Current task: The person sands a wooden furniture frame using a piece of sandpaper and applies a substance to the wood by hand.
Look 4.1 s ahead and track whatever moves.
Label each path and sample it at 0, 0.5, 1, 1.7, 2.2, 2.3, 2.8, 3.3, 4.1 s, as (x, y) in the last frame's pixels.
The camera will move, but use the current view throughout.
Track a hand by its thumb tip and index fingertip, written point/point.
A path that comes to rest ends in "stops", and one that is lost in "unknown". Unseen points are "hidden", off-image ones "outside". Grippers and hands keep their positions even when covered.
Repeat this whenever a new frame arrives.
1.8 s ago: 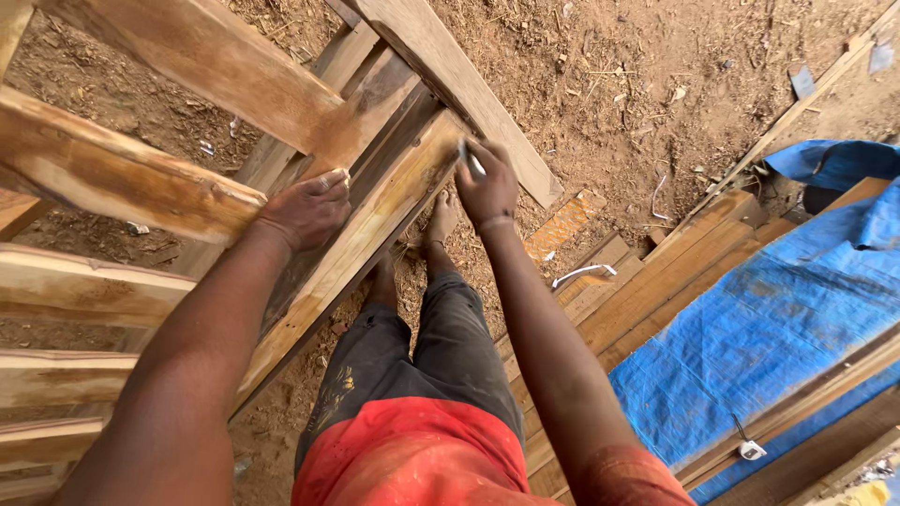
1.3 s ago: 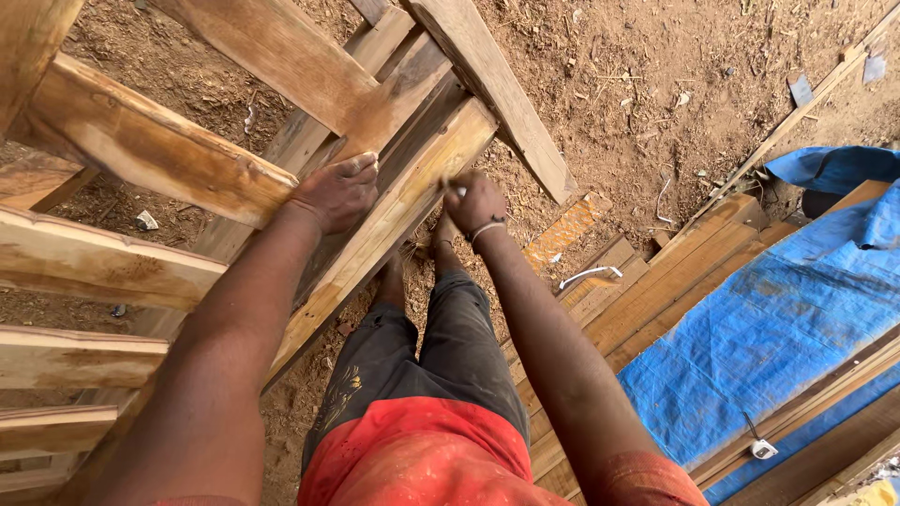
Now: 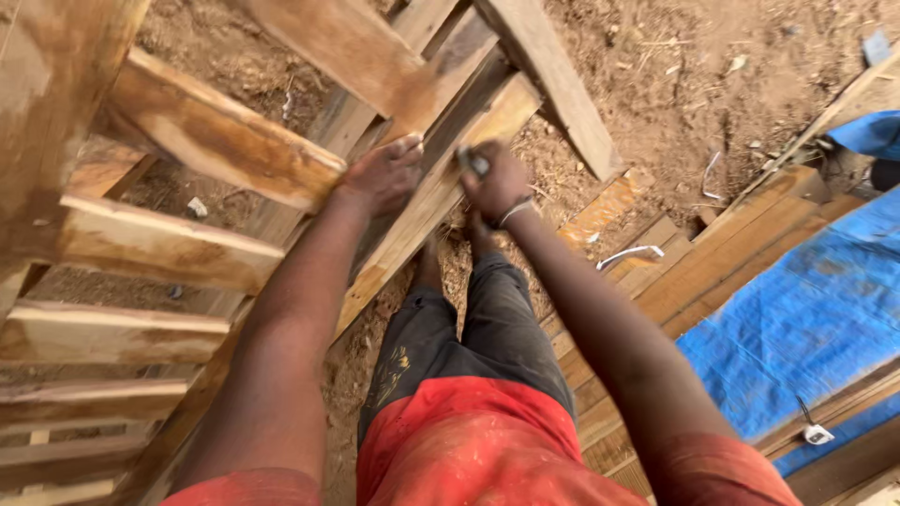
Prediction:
small piece of sandpaper: (465, 159) (463, 165) (469, 162) (511, 125) (470, 201) (486, 178) (481, 210) (463, 185) (461, 157)
right hand: (464, 172)/(468, 159) (478, 192)/(462, 162) (478, 179)/(478, 154) (502, 140)/(510, 132) (472, 210)/(466, 187) (484, 201)/(484, 172) (469, 216)/(486, 193) (468, 198)/(469, 183) (483, 185)/(462, 158)

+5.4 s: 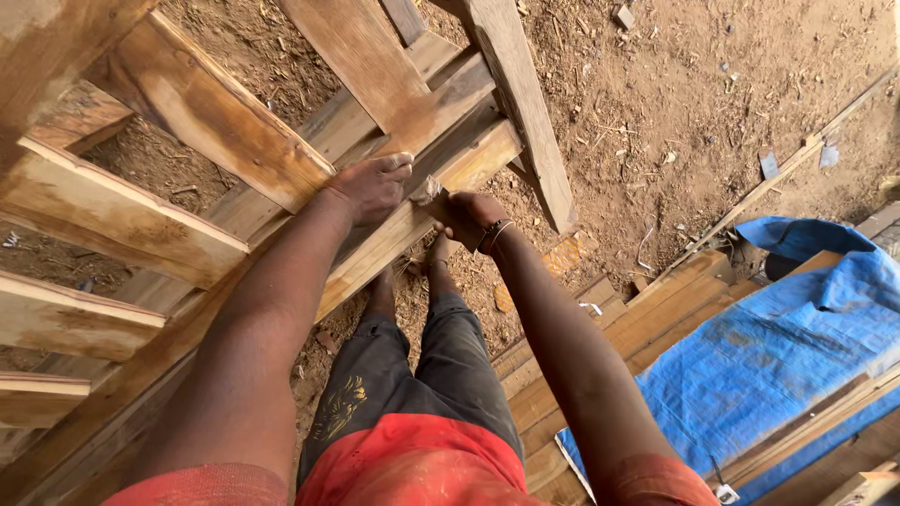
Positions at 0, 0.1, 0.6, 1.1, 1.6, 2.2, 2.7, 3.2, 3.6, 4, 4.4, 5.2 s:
small piece of sandpaper: (426, 193) (425, 200) (441, 237) (477, 295) (447, 202) (445, 192) (435, 199) (460, 185) (403, 294) (421, 221) (420, 225) (423, 261)
left hand: (394, 195)/(374, 189) (393, 194)/(374, 188) (391, 187)/(376, 185) (416, 218)/(412, 187) (355, 264)/(348, 268) (358, 231)/(354, 231) (361, 230)/(351, 232) (360, 230)/(355, 234) (399, 247)/(408, 209) (315, 309)/(299, 277) (344, 258)/(354, 251) (386, 255)/(398, 223)
right hand: (454, 195)/(443, 203) (448, 204)/(443, 211) (450, 250)/(448, 253) (483, 298)/(483, 292) (455, 229)/(446, 203) (453, 223)/(443, 192) (437, 208)/(441, 196) (457, 195)/(459, 190) (391, 293)/(400, 278) (419, 248)/(421, 219) (421, 252)/(420, 236) (420, 269)/(428, 259)

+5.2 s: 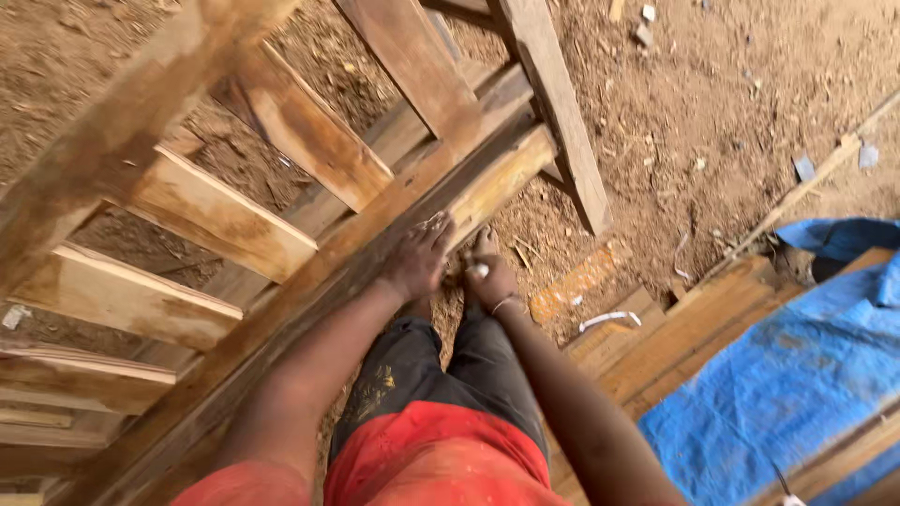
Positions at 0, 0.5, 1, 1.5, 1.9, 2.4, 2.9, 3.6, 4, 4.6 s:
small piece of sandpaper: (468, 259) (478, 217) (480, 223) (505, 214) (466, 229) (462, 251) (456, 236) (441, 266) (438, 276) (458, 263)
left hand: (438, 248)/(448, 217) (391, 273)/(372, 242) (411, 240)/(408, 244) (418, 232)/(406, 233) (415, 235)/(407, 240) (415, 225)/(407, 229) (418, 230)/(407, 230) (411, 226)/(404, 228) (418, 234)/(407, 234) (418, 227)/(405, 229)
right hand: (467, 266)/(473, 257) (477, 230)/(478, 221) (480, 251)/(479, 234) (497, 230)/(503, 220) (467, 242)/(471, 227) (473, 253)/(470, 241) (457, 277)/(456, 251) (453, 268)/(448, 253) (447, 278)/(443, 264) (447, 279)/(458, 263)

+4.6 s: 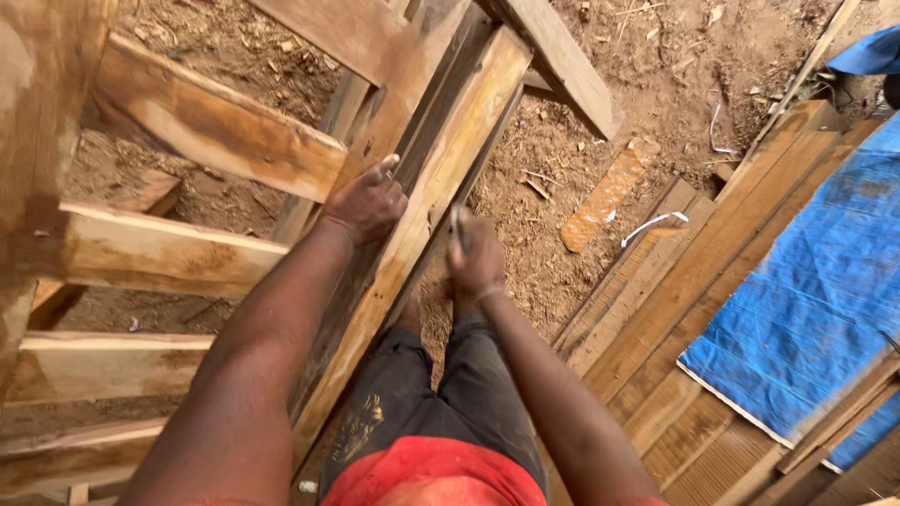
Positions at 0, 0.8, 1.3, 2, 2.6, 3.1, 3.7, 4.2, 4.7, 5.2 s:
small piece of sandpaper: (456, 222) (424, 243) (431, 223) (407, 275) (415, 293) (395, 291) (385, 287) (398, 265) (422, 219) (418, 224)
left hand: (396, 197)/(384, 203) (399, 201)/(391, 204) (395, 197)/(386, 200) (395, 197)/(384, 202) (347, 305)/(349, 302) (348, 305)/(346, 303) (349, 296)/(346, 294) (346, 292)/(352, 288) (346, 291)/(347, 291) (346, 292)/(343, 292)
right hand: (449, 243)/(456, 222) (429, 268)/(427, 246) (432, 234)/(439, 215) (410, 281)/(414, 268) (418, 315)/(419, 294) (404, 305)/(399, 285) (399, 311)/(386, 283) (420, 291)/(395, 268) (433, 247)/(424, 223) (421, 232)/(421, 220)

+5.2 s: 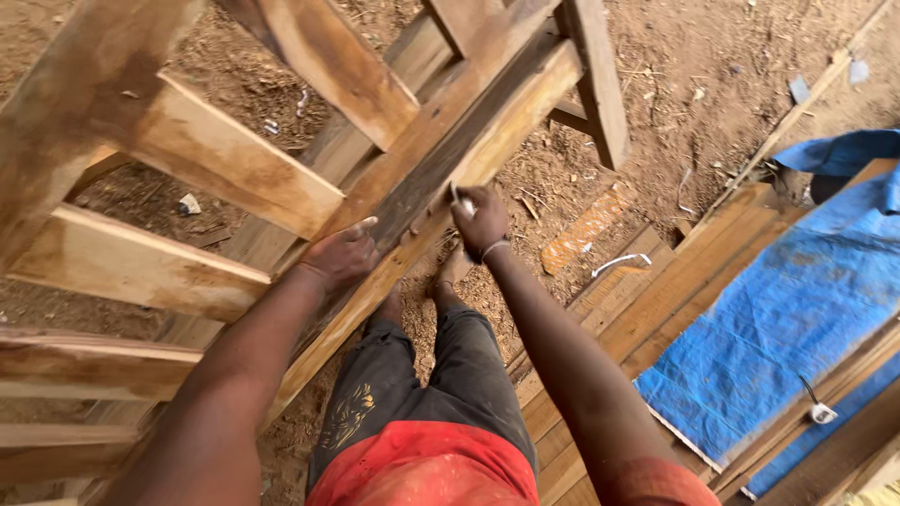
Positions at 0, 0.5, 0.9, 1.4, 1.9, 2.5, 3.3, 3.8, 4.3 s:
small piece of sandpaper: (454, 194) (401, 266) (428, 236) (473, 165) (469, 174) (452, 197) (441, 198) (482, 171) (493, 146)
right hand: (457, 201)/(456, 191) (409, 273)/(404, 257) (437, 241)/(429, 234) (475, 196)/(475, 169) (478, 202)/(475, 188) (466, 203)/(459, 193) (447, 199)/(448, 196) (483, 189)/(476, 175) (494, 157)/(493, 145)

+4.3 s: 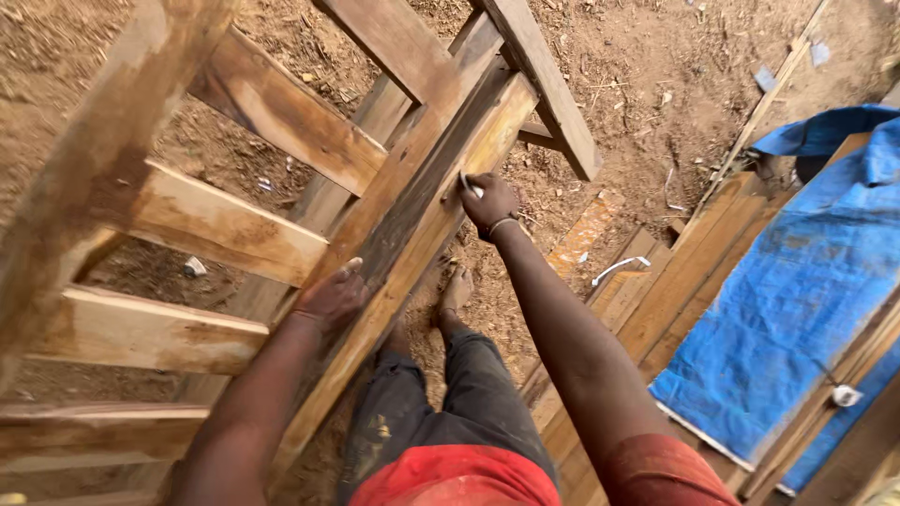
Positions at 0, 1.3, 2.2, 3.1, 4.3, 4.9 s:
small piece of sandpaper: (463, 181) (443, 243) (405, 288) (399, 287) (391, 322) (368, 337)
left hand: (356, 293)/(350, 292) (348, 288)/(350, 291) (363, 296)/(360, 296) (362, 329)/(370, 312) (336, 359)/(344, 354) (335, 354)/(342, 348)
right hand: (465, 191)/(464, 180) (448, 243)/(449, 245) (408, 307)/(406, 286) (406, 304)/(404, 290) (398, 342)/(401, 324) (374, 351)/(373, 334)

